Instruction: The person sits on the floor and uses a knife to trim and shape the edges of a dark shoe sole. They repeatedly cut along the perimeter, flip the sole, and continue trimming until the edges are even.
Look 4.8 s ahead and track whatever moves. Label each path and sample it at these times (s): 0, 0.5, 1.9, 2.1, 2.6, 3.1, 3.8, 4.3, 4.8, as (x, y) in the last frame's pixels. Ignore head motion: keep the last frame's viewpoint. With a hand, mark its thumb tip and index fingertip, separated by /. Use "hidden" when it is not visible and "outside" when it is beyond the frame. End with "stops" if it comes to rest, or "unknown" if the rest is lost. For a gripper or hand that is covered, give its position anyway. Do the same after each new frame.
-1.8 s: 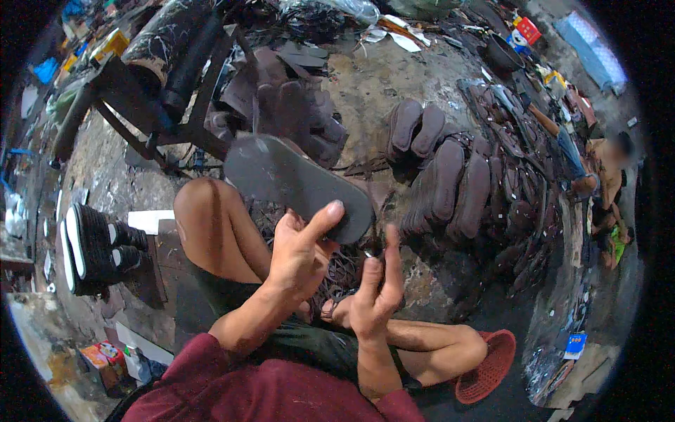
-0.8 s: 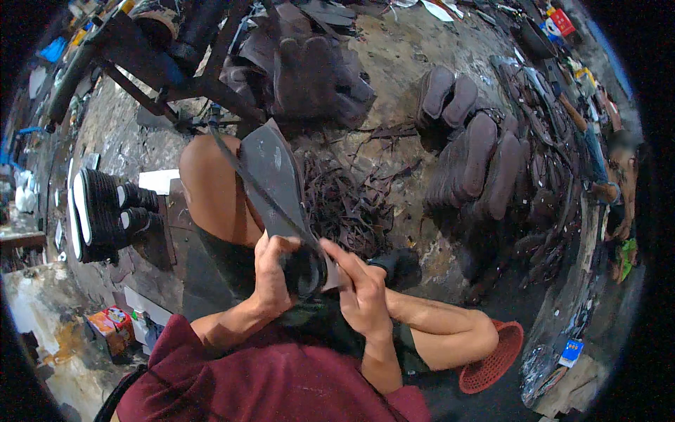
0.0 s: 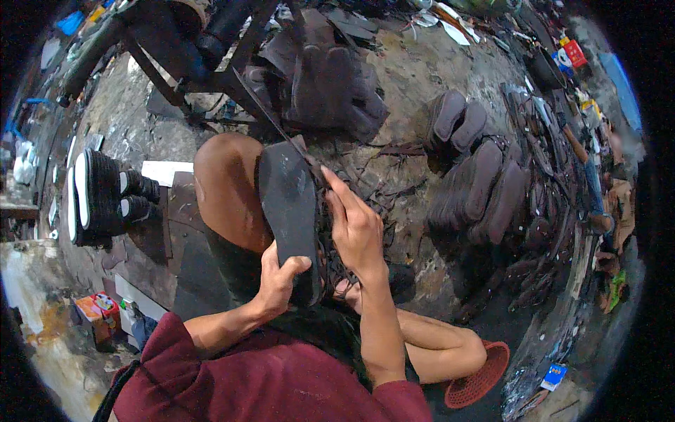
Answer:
long knife with wooden handle: (287, 137) (324, 254) (366, 272) (359, 268) (313, 173) (454, 234) (509, 234) (442, 219) (506, 221)
dark shoe sole: (291, 216) (295, 287) (308, 186) (296, 192) (303, 189) (356, 219) (486, 186) (486, 180) (486, 180)
left hand: (304, 261)/(307, 241) (306, 240)/(312, 238) (320, 209)/(316, 204) (311, 224)/(310, 211) (325, 241)/(319, 216) (323, 182)/(321, 148) (355, 143)/(350, 129) (317, 112)/(287, 106) (354, 225)/(384, 214)
right hand: (333, 195)/(329, 168) (366, 308)/(367, 286) (395, 326)/(395, 309) (390, 307)/(387, 289) (344, 209)/(340, 183) (380, 287)/(388, 266) (478, 215)/(479, 221) (393, 234)/(401, 228) (483, 247)/(465, 228)

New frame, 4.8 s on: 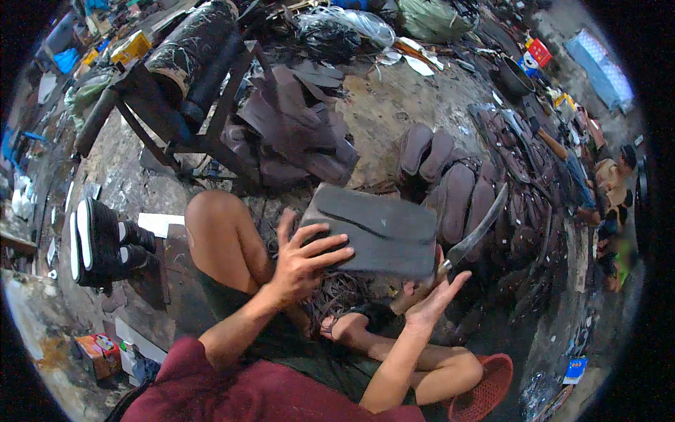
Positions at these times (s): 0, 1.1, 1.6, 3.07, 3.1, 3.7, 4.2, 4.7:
long knife with wooden handle: (472, 237) (333, 322) (295, 248) (235, 236) (249, 255) (274, 292) (386, 276) (344, 303)
dark shoe sole: (369, 214) (270, 229) (270, 236) (256, 320) (253, 326) (288, 340) (293, 222) (282, 226)
dark shoe sole: (369, 251) (321, 220) (323, 225) (353, 314) (349, 322) (414, 348) (318, 291) (318, 291)
left hand: (325, 263)/(349, 250) (275, 236)/(274, 232) (277, 248)/(274, 241) (258, 258)/(266, 252) (255, 263)/(264, 262) (310, 318)/(314, 304) (287, 280)/(310, 233) (284, 234)/(291, 223)
right hand: (453, 266)/(434, 252) (356, 362)/(354, 347) (303, 302)/(307, 292) (331, 292)/(335, 265) (330, 304)/(335, 278) (360, 329)/(348, 297) (368, 289)/(375, 258) (368, 347)/(369, 329)

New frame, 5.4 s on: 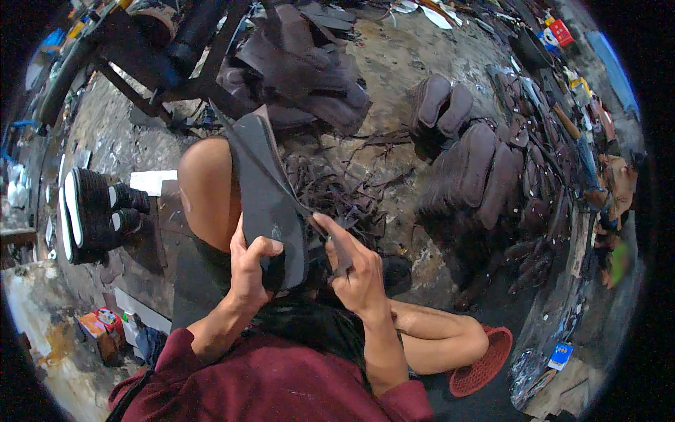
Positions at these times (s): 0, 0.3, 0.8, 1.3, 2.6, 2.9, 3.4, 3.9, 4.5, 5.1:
long knife with wooden handle: (283, 188) (245, 106) (314, 270) (322, 251) (334, 251) (303, 211) (467, 190) (548, 246) (533, 229) (363, 196)
dark shoe sole: (270, 203) (270, 203) (281, 293) (309, 321) (273, 179) (272, 182) (357, 156) (515, 196) (506, 191) (506, 191)
dark shoe sole: (327, 289) (327, 289) (327, 289) (327, 289) (327, 289) (327, 289) (327, 289) (326, 294) (343, 254) (308, 243)
left hand: (277, 245)/(276, 209) (282, 248)/(278, 206) (281, 222)/(294, 225) (334, 290)/(336, 272) (280, 205)/(289, 212) (288, 230)/(289, 208) (367, 206)/(344, 162) (344, 293)/(351, 244) (355, 270)/(338, 192) (308, 188)/(314, 179)
right hand: (327, 253)/(327, 212) (294, 183)/(298, 143) (350, 305)/(354, 282) (392, 312)/(389, 288) (368, 297)/(369, 274) (349, 252)/(344, 231) (376, 251)/(400, 224) (511, 238)/(515, 234) (497, 235)/(503, 234) (371, 284)/(372, 259)

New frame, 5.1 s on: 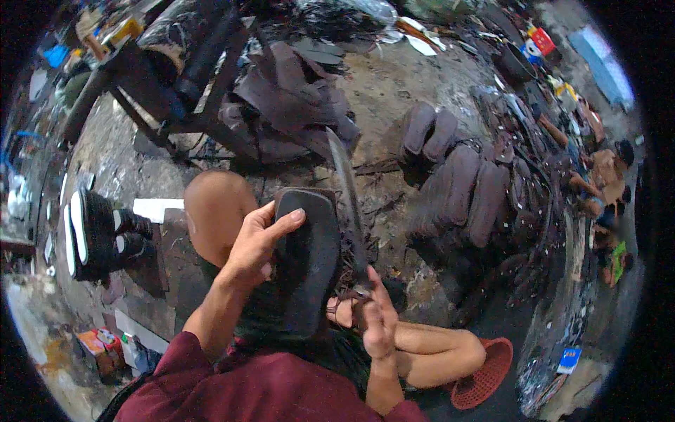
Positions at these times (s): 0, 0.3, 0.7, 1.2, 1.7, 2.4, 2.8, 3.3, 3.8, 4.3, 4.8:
long knife with wooden handle: (353, 222) (339, 308) (320, 260) (276, 261) (425, 193) (342, 279) (284, 220) (308, 276) (328, 319) (309, 284) (406, 198)
dark shoe sole: (304, 264) (285, 286) (302, 306) (315, 319) (309, 198) (293, 223) (278, 232) (303, 244) (299, 316) (314, 343) (337, 195)
left hand: (303, 214)/(308, 207) (287, 232)/(301, 232) (312, 272)/(315, 260) (333, 311)/(339, 291) (303, 225)/(317, 210) (289, 219)/(292, 216) (290, 249)/(283, 232) (306, 280)/(305, 251) (310, 275)/(316, 276) (342, 319)/(348, 301) (322, 283)/(333, 237)
right hand: (363, 301)/(364, 278) (369, 347)/(369, 332) (375, 319)/(372, 296) (364, 297)/(351, 263) (392, 272)/(406, 245) (384, 326)/(382, 308) (335, 274)/(327, 242) (323, 225)/(323, 190) (359, 352)/(363, 335) (398, 324)/(387, 296) (404, 293)/(416, 257)

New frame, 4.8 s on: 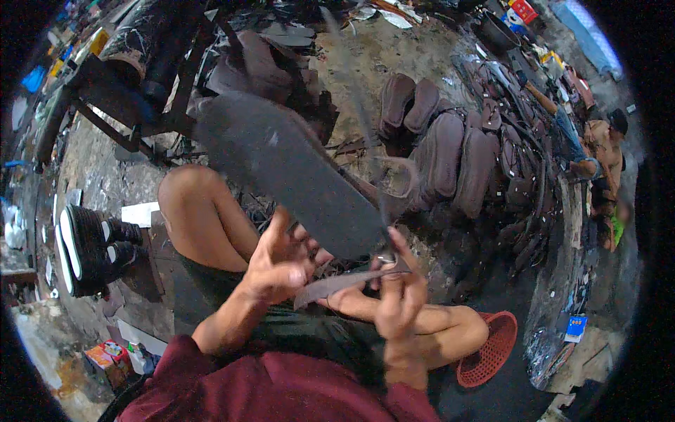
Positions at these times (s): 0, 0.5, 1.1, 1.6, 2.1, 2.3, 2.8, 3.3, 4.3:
long knife with wooden handle: (371, 169) (335, 276) (254, 177) (254, 140) (364, 174) (409, 191) (444, 175) (412, 151) (390, 122)
dark shoe sole: (290, 174) (251, 189) (234, 215) (223, 215) (243, 172) (303, 169) (452, 143) (427, 125) (427, 125)
brown sheet with two soles: hidden hidden hidden hidden hidden hidden hidden (280, 104) (293, 124)
left hand: (286, 268)/(294, 219) (260, 198)/(267, 193) (257, 245)/(257, 221) (239, 254)/(254, 219) (228, 187)/(282, 164) (285, 189)/(325, 189) (341, 167)/(347, 163) (317, 170)/(317, 165) (293, 171)/(275, 160)
right hand: (382, 272)/(390, 231) (355, 318)/(357, 298) (301, 238)/(292, 214) (279, 161)/(279, 143) (444, 291)/(449, 275) (356, 270)/(378, 243) (429, 175)/(450, 172) (400, 172)/(407, 167) (359, 153)/(366, 144)

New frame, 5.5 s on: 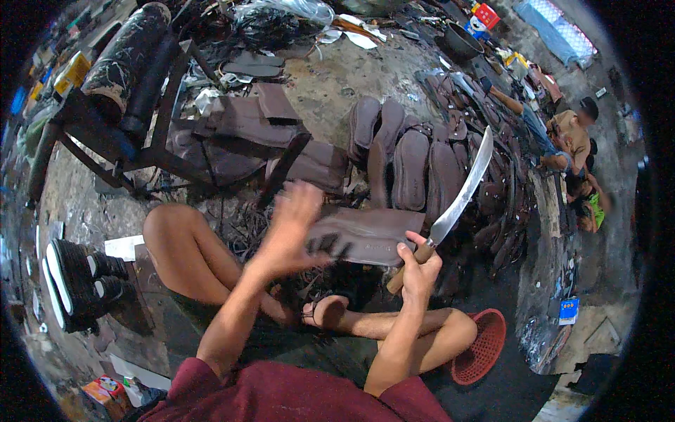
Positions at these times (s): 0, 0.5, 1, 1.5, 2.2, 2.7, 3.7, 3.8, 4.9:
long knife with wooden handle: (451, 211) (354, 179) (396, 184) (418, 155) (370, 195) (321, 313) (246, 249) (245, 251) (242, 262)
dark shoe sole: (384, 153) (360, 179) (384, 148) (410, 162) (402, 168) stops
brown sheet with two soles: (364, 234) (269, 194) (266, 194) (282, 201) (276, 192) (248, 222) (240, 242) (239, 244) (265, 290)
left hand: (322, 253)/(318, 191) (270, 205)/(263, 198) (267, 206)/(259, 205) (280, 210)/(273, 208) (256, 200)/(255, 199) (225, 228)/(225, 223) (225, 257)/(221, 252) (225, 259)/(220, 254) (236, 262)/(244, 261)
right hand: (400, 245)/(406, 234) (338, 195)/(352, 193) (384, 190)/(396, 182) (409, 188)/(427, 188) (353, 256)/(379, 236) (351, 357)/(347, 340) (308, 309)/(306, 303) (308, 308)/(305, 301) (303, 318)/(303, 306)

